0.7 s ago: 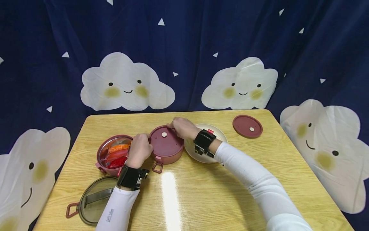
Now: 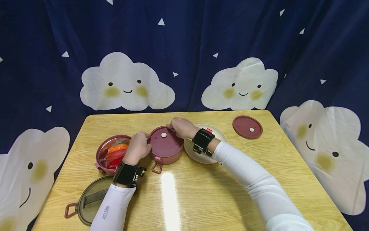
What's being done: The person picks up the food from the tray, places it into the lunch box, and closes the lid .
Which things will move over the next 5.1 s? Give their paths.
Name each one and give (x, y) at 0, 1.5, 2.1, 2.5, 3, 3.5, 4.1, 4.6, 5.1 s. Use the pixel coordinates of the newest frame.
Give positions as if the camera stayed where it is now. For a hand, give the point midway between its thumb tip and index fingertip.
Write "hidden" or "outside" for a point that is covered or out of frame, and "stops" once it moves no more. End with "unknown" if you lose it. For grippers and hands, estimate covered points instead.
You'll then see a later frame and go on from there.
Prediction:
maroon lid with white valve: (247, 127) (247, 127) (247, 127) (248, 127) (247, 126) (239, 117) (218, 114) (197, 119) (173, 127)
left hand: (152, 141) (109, 142) (102, 150) stops
right hand: (172, 130) (227, 115) (259, 121) (261, 129) (261, 129) (251, 119) (230, 112) (209, 115) (187, 121)

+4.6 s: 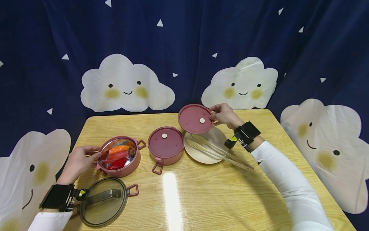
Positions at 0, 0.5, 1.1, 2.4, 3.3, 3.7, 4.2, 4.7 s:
maroon lid with white valve: (195, 119) (173, 127) (152, 137) (126, 149) (119, 152) stops
right hand: (209, 115) (187, 122) (167, 129) (141, 137) (136, 142) (135, 143) stops

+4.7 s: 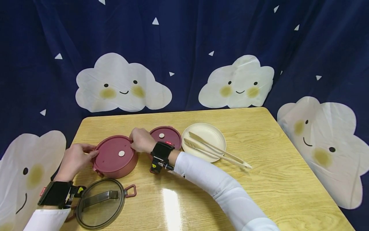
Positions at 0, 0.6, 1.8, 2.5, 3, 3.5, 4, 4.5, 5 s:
left hand: (100, 151) (100, 151) (114, 158) (113, 160) (113, 157) (101, 155) (101, 157) (99, 157) (95, 151)
right hand: (133, 146) (134, 146) (121, 154) (122, 155) (122, 153) (126, 147) (131, 146) (130, 147) (129, 141)

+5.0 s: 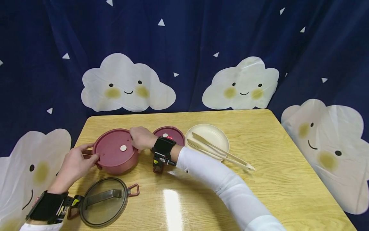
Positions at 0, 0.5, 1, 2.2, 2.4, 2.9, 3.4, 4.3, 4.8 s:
maroon steel-lined lunch box pot with handles: (116, 156) (121, 150) (129, 146) (165, 140) stops
maroon lid with white valve: (115, 148) (119, 141) (129, 138) (164, 133) stops
left hand: (99, 150) (103, 143) (113, 139) (148, 131) (152, 131) (152, 132) (153, 131) (154, 137) (153, 139)
right hand: (133, 141) (138, 133) (147, 130) (177, 124) (179, 124) (180, 124) (179, 125) (176, 121) (174, 124)

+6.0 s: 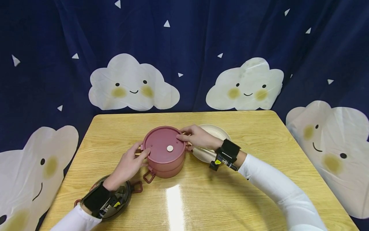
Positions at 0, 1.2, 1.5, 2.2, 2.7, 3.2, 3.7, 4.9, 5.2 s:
maroon steel-lined lunch box pot with handles: (165, 153) (172, 163) (175, 166) stops
maroon lid with white valve: (164, 145) (172, 156) (175, 159) stops
maroon lunch box pot with handles: (166, 172) (173, 184) (175, 187) stops
left hand: (151, 146) (157, 153) (160, 155) (162, 159) (161, 161) (160, 164) (160, 166) (158, 171) (157, 164)
right hand: (178, 137) (189, 151) (192, 156) (199, 160) (200, 165) (201, 163) (200, 158) (196, 148) (197, 146)

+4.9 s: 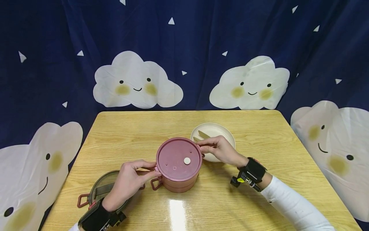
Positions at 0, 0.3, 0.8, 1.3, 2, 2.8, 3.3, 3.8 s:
left hand: (161, 168) (160, 162) (164, 162) (161, 160) (162, 159) (166, 154) (166, 157) (165, 163)
right hand: (199, 147) (200, 144) (196, 148) (198, 155) (200, 157) (202, 161) (202, 167) (203, 175)

